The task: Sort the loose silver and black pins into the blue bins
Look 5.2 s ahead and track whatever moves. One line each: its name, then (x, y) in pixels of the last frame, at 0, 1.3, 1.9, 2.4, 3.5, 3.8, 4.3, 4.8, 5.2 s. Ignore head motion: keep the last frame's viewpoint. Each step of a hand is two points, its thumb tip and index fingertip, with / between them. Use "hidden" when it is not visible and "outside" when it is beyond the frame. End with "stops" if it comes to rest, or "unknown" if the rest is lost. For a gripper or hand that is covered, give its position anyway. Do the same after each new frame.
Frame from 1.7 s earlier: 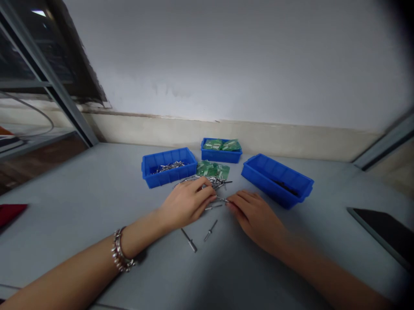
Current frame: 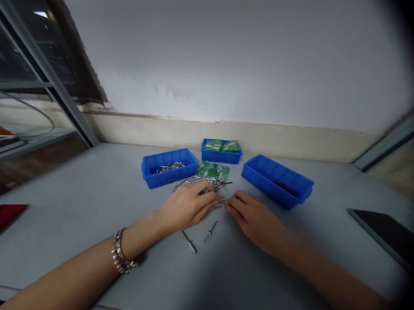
silver pin: (221, 201) (222, 201) (223, 200) (223, 201) (181, 162) hidden hidden hidden hidden
left hand: (214, 201)/(216, 202) (215, 200)/(214, 201) (216, 200)/(213, 200) (215, 201)/(211, 203) (181, 160)/(178, 161) (174, 160)/(171, 161) (188, 170)/(188, 167) (212, 208)/(210, 206) (211, 207)/(210, 206)
right hand: (230, 206)/(227, 211) (230, 206)/(225, 210) (232, 202)/(227, 207) (232, 203)/(227, 207) (230, 207)/(223, 192) (229, 210)/(221, 195) (228, 212)/(219, 199) (230, 208)/(226, 208) (230, 208)/(226, 210)

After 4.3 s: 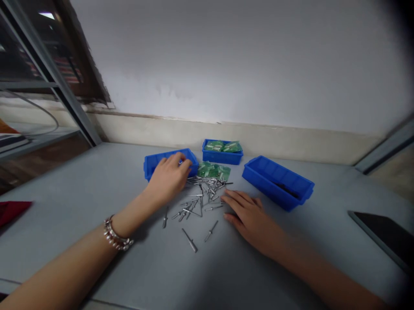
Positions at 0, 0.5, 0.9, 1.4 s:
left hand: (189, 169)/(189, 166) (212, 207)/(210, 206) (212, 206)/(211, 206) (214, 208)/(214, 204)
right hand: (228, 212)/(220, 199) (230, 208)/(226, 208) stops

